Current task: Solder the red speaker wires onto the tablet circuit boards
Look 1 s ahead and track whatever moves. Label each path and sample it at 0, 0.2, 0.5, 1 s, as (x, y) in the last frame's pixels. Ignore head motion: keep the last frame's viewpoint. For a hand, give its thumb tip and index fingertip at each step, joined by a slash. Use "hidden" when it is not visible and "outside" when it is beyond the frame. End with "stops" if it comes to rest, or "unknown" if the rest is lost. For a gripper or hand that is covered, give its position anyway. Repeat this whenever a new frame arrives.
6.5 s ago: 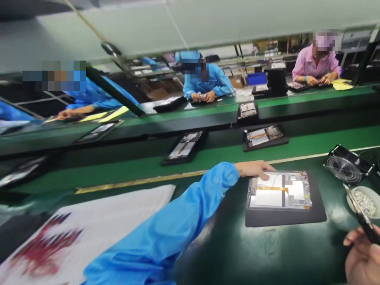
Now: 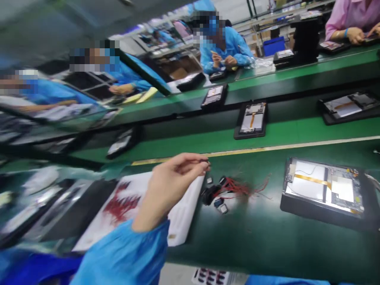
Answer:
small speaker with red wires: (205, 162) (269, 152) (287, 166) (294, 161)
left hand: (212, 162)/(210, 160) (277, 156)/(272, 152) (296, 169)/(298, 164) (322, 188)/(329, 188)

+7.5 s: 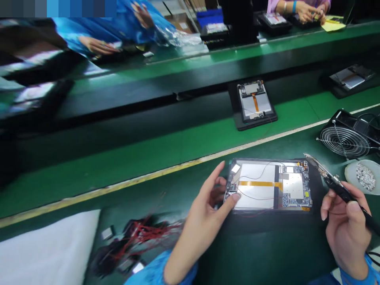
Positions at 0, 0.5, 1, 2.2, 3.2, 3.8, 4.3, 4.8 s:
black soldering iron: (334, 184) (339, 188) (373, 214) (335, 221) (313, 227) (310, 227) (340, 258) (327, 256)
open tablet on black mat: (269, 186) (158, 130) (207, 132) stops
open tablet on black mat: (255, 100) (255, 100) hidden (274, 209) (271, 198) stops
left hand: (237, 192)/(223, 163) (139, 123)/(127, 120) unknown
right hand: (350, 199)/(341, 187) (353, 209)/(347, 195) outside/(374, 218) (325, 227)/(329, 210) (298, 224)/(302, 212) (296, 230)/(299, 216) outside/(351, 264) outside/(334, 261)

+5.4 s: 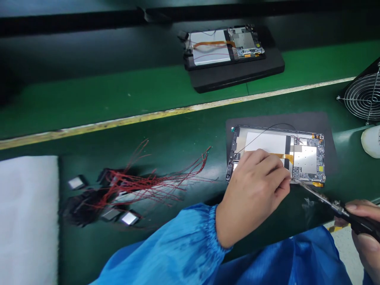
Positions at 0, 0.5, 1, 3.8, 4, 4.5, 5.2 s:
black soldering iron: (338, 209) (338, 209) (344, 210) (358, 162) (358, 164) (365, 170) (361, 184)
small speaker with red wires: hidden hidden hidden (134, 139) (235, 132) (215, 166) (214, 165)
left hand: (286, 172)/(285, 181) (285, 172)/(285, 181) (286, 172)/(285, 181) (69, 154)/(97, 150) (235, 151)/(241, 153) (265, 188)/(287, 182) (268, 180)/(272, 177)
right hand: (354, 235)/(349, 213) (350, 233)/(345, 213) (359, 236)/(353, 212) (365, 178)/(366, 167) (367, 180)/(364, 168) (368, 182)/(366, 169) (360, 207)/(361, 187)

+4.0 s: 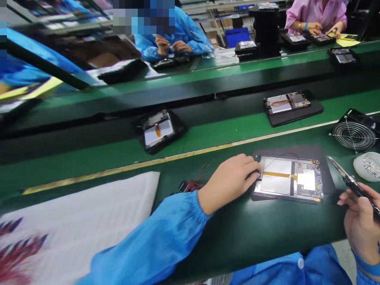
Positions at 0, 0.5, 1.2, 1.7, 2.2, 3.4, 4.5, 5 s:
black soldering iron: (351, 183) (355, 187) (344, 194) (319, 195) (313, 184) (337, 214) hidden (338, 216)
small speaker with red wires: (257, 159) (244, 181) (242, 182) (243, 182) (252, 174) stops
left hand: (257, 171)/(261, 173) (276, 197)/(292, 194) (279, 195)/(282, 192) (283, 188)/(284, 191) (293, 188)/(294, 190) stops
right hand: (359, 196)/(359, 187) (357, 197)/(358, 187) (345, 212)/(345, 197) (308, 197)/(310, 184) (301, 187)/(302, 173) (350, 232)/(344, 216) unknown

